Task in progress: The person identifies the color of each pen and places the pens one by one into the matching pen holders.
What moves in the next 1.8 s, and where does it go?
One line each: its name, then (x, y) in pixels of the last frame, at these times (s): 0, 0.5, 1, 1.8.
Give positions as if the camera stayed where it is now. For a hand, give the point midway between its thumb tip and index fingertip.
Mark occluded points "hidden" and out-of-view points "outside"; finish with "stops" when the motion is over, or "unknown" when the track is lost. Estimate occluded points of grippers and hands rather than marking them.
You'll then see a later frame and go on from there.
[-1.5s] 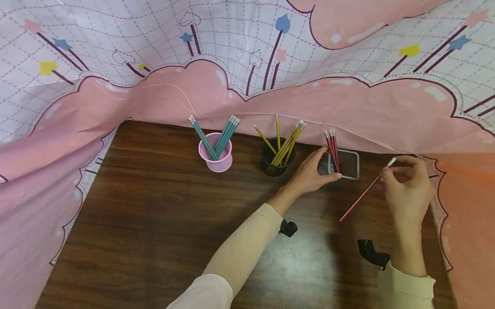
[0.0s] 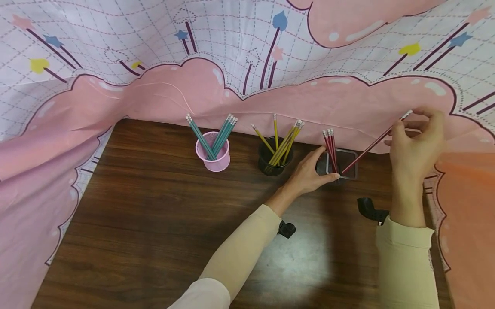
red pencil with white eraser: (377, 142) (361, 146) (362, 156) (359, 159)
left hand: (334, 160) (335, 159) (335, 159) (324, 162)
right hand: (405, 116) (389, 123) (389, 127) (371, 145)

